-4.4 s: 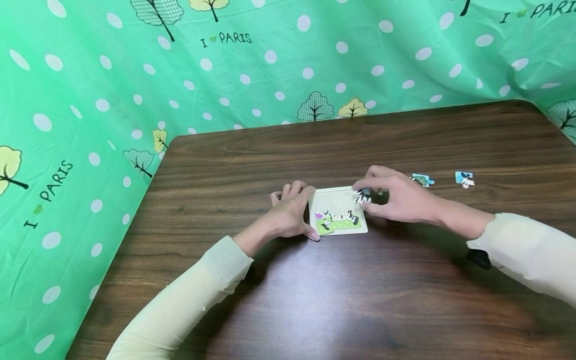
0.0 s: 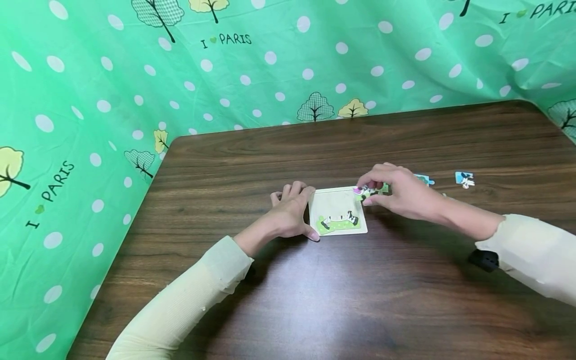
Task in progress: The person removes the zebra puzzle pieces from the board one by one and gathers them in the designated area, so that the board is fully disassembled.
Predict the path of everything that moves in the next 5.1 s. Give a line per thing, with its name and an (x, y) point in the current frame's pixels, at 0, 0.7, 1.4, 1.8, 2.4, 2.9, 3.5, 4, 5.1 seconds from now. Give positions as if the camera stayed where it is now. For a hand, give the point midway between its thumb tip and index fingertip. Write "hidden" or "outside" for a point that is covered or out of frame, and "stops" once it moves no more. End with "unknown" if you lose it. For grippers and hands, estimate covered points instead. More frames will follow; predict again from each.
puzzle piece with pink patch: (364, 192) (462, 187) (484, 206) (479, 202) stops
green corner puzzle piece with zebra stripes: (354, 220) (354, 220) (354, 220) (354, 220) (354, 220) (354, 220) (354, 217) (353, 217) (382, 212)
right hand: (372, 197) (471, 192) (496, 210) (489, 204) (417, 195) (358, 220) (358, 222) (355, 225) (386, 217)

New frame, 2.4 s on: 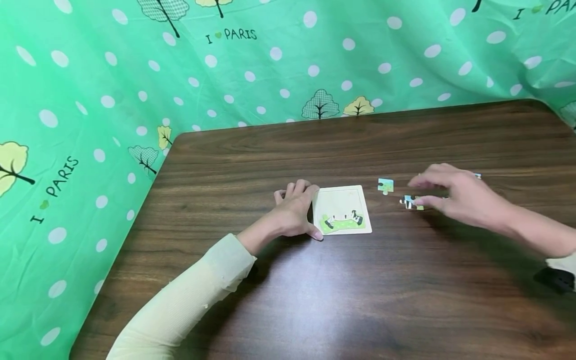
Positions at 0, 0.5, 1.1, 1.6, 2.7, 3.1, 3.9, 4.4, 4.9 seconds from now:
green corner puzzle piece with zebra stripes: (358, 220) (358, 220) (358, 217) (358, 217) (387, 213) (409, 227) hidden hidden hidden
right hand: (423, 196) (363, 220) (363, 222) (360, 225) (391, 217) (414, 231) (371, 222) (348, 227) (347, 226)

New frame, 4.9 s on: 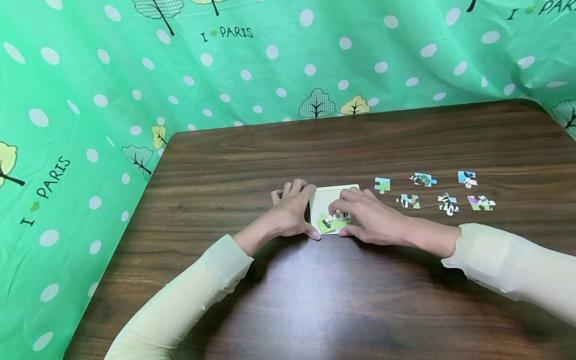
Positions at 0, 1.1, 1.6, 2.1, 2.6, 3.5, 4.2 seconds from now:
green and white edge puzzle piece: (339, 220) (344, 219) (410, 207) (449, 222) stops
green corner puzzle piece with hoof: (325, 223) (325, 223) (325, 223) (325, 223) (325, 223) (325, 224) (341, 221)
right hand: (345, 226) (350, 224) (416, 212) (456, 229) (423, 218) (333, 228) (351, 226)

